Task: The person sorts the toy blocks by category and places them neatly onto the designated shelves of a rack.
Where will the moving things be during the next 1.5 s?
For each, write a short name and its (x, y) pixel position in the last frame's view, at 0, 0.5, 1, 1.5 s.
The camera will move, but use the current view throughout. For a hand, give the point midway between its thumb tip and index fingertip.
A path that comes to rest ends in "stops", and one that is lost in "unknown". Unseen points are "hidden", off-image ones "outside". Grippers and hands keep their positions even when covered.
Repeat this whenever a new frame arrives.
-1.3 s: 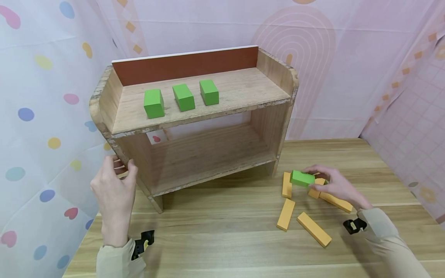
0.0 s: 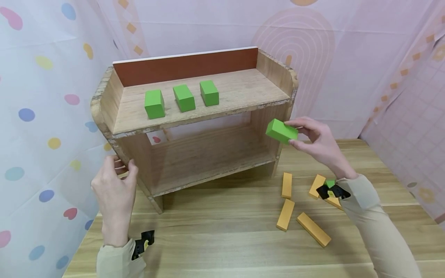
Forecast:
green block: (282, 131) (271, 108) (255, 97) hidden
right hand: (277, 133) (265, 111) (248, 98) unknown

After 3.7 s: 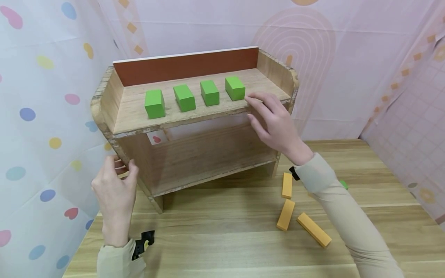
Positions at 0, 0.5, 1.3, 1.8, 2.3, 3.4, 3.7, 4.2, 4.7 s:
green block: (343, 185) (343, 185) (343, 185) (343, 185) (335, 186) (334, 186) (332, 183) (323, 172) (312, 163)
right hand: (237, 106) (267, 125) (308, 160) (320, 176) (322, 186) (321, 185) (320, 182) (312, 171) (301, 162)

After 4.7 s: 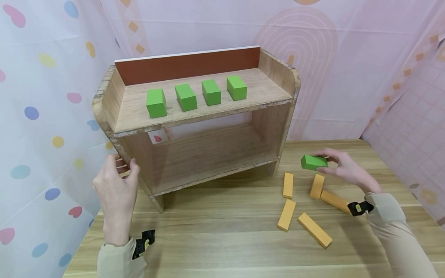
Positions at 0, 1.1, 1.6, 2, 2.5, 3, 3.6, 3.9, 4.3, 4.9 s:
green block: (314, 163) (299, 125) (290, 105) (279, 96) (271, 89) (269, 91) (269, 91) (263, 89) (259, 85) (259, 84)
right hand: (302, 162) (288, 126) (280, 106) (269, 97) (261, 90) (259, 90) (264, 98) (256, 97) (246, 95) (251, 99)

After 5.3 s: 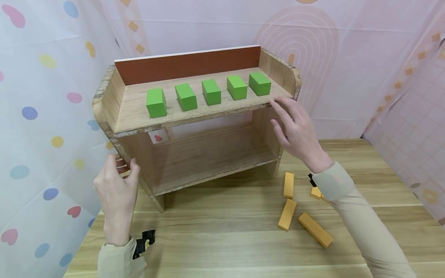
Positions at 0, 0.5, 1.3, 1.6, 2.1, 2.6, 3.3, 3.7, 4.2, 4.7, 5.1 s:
long orange block: (289, 185) (289, 185) (289, 186) (286, 185) (282, 184) (280, 184) (262, 181) (246, 177) (224, 173) (207, 170) (196, 172)
right hand: (261, 111) (271, 149) (276, 176) (278, 180) (277, 182) (276, 182) (258, 179) (244, 176) (223, 176) (205, 175) (193, 177)

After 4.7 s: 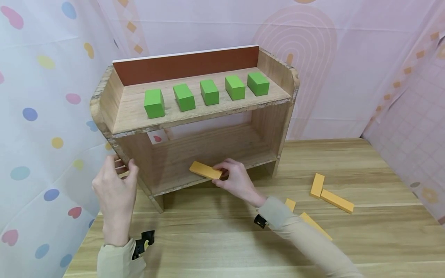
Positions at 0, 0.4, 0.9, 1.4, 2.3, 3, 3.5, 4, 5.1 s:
long orange block: (206, 171) (195, 172) (190, 174) (189, 174) (178, 166) stops
long orange block: (289, 205) (289, 205) (289, 205) (289, 205) (289, 205) (289, 205) (289, 205) (289, 205) (285, 215)
right hand: (204, 175) (192, 177) (184, 180) (188, 186) (172, 187) (171, 187) (181, 189) (210, 193) (268, 198)

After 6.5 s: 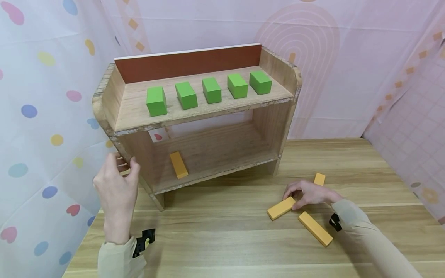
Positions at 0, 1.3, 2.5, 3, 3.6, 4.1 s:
long orange block: (281, 208) (261, 185) (221, 168) (215, 168) (210, 168) (209, 168)
right hand: (276, 204) (257, 184) (218, 171) (212, 171) (206, 178) (206, 182)

